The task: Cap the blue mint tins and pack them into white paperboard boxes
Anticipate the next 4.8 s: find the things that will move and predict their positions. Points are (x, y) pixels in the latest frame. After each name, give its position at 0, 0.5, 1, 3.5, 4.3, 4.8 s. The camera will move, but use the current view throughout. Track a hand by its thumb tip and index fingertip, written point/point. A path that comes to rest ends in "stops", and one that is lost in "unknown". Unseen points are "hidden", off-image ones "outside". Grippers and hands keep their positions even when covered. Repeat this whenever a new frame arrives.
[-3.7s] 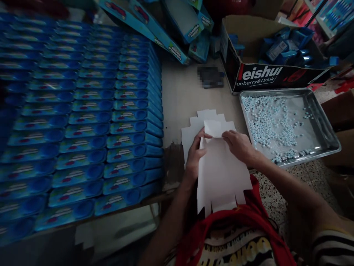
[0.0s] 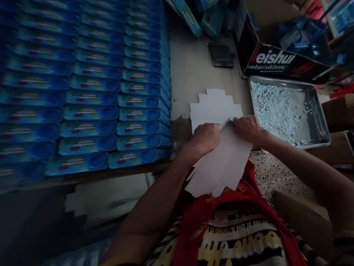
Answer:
white and blue paperboard box: (220, 159) (218, 158) (217, 157) (225, 150) (224, 153) (221, 148)
left hand: (215, 134)/(218, 135) (215, 133)/(218, 134) (218, 133)/(219, 133) (219, 135)/(219, 125) (214, 133)/(219, 132) (199, 135)/(201, 123)
right hand: (235, 123)/(235, 124) (237, 125)/(236, 125) (235, 134)/(236, 131) (235, 136)/(228, 124) (220, 123)/(220, 123) unknown

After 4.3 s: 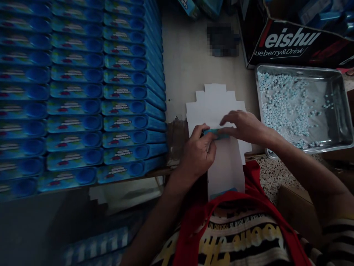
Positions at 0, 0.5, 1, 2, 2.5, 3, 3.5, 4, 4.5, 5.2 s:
white and blue paperboard box: (224, 163) (220, 160) (227, 148) (219, 138) (220, 137) (218, 148) (214, 126) (215, 128) (224, 126) hidden
white and blue paperboard box: (213, 107) (213, 107) (213, 107) (213, 107) (213, 107) (213, 107) (213, 107) (213, 107) (213, 107) (221, 135)
left hand: (213, 140)/(219, 139) (195, 144)/(197, 131) (211, 159)/(217, 161) (220, 156)/(217, 150) (214, 152)/(214, 152) (223, 123)/(226, 129) (211, 128)/(209, 130) (213, 143)/(207, 139) (212, 137)/(209, 125) (216, 109)/(213, 86)

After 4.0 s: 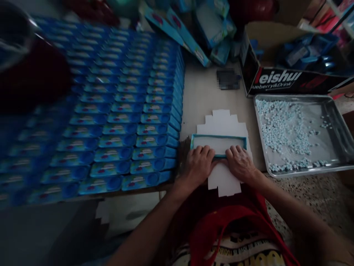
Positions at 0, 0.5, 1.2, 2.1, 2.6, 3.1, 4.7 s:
white and blue paperboard box: (219, 146) (226, 144) outside outside hidden hidden hidden
white and blue paperboard box: (221, 129) (221, 129) (224, 152) (233, 166) (227, 167) (227, 170) (230, 172)
left hand: (217, 160)/(212, 156) (216, 154)/(213, 143) (221, 129)/(218, 111) (212, 138)/(211, 127) (213, 147)/(216, 128) (214, 150)/(221, 132) (206, 137)/(207, 131)
right hand: (223, 159)/(227, 156) (245, 150)/(235, 151) (235, 112)/(233, 103) (251, 139)/(248, 127) (241, 142)/(235, 131) (242, 142)/(238, 135) (235, 144)/(229, 129)

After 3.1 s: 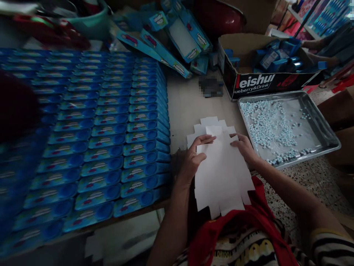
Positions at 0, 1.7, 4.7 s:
white and blue paperboard box: (221, 174) (225, 175) (220, 181)
left hand: (205, 157)/(209, 138) (195, 146)/(196, 140) (208, 170)/(207, 151)
right hand: (231, 144)/(227, 138) (225, 148)/(217, 134) (229, 158)/(220, 151)

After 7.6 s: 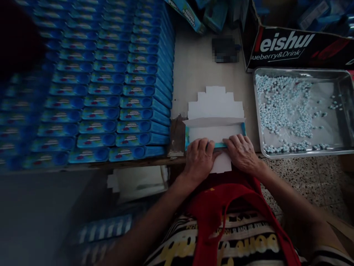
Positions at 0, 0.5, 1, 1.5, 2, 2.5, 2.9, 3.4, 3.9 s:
white and blue paperboard box: (215, 134) (216, 135) (211, 141) (207, 129) (208, 132) (218, 108) outside outside outside
white and blue paperboard box: (216, 106) (216, 106) (216, 106) (216, 106) (216, 106) (216, 106) (216, 106) (217, 134) (228, 143)
left hand: (218, 152)/(214, 147) (210, 148)/(212, 149) (212, 115)/(215, 122) (208, 132)/(205, 134) (209, 145)/(205, 143) (202, 142)/(193, 136) (214, 100)/(205, 76) (211, 93)/(211, 88) (190, 94)/(197, 92)
right hand: (226, 148)/(225, 144) (218, 147)/(227, 145) (233, 139)/(229, 142) (220, 137)/(218, 137) (218, 143)/(222, 142) (239, 124)/(231, 127) outside (238, 109)/(245, 89) (250, 115)/(246, 102)

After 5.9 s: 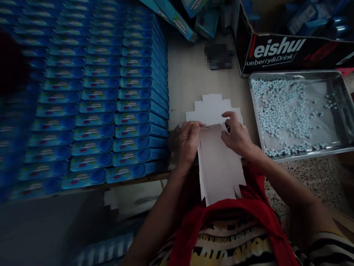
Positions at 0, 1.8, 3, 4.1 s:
white and blue paperboard box: (220, 163) hidden (229, 170) (229, 167)
left hand: (198, 124)/(203, 128) (198, 164)/(181, 130) (217, 155)/(221, 147) (214, 134)/(218, 140)

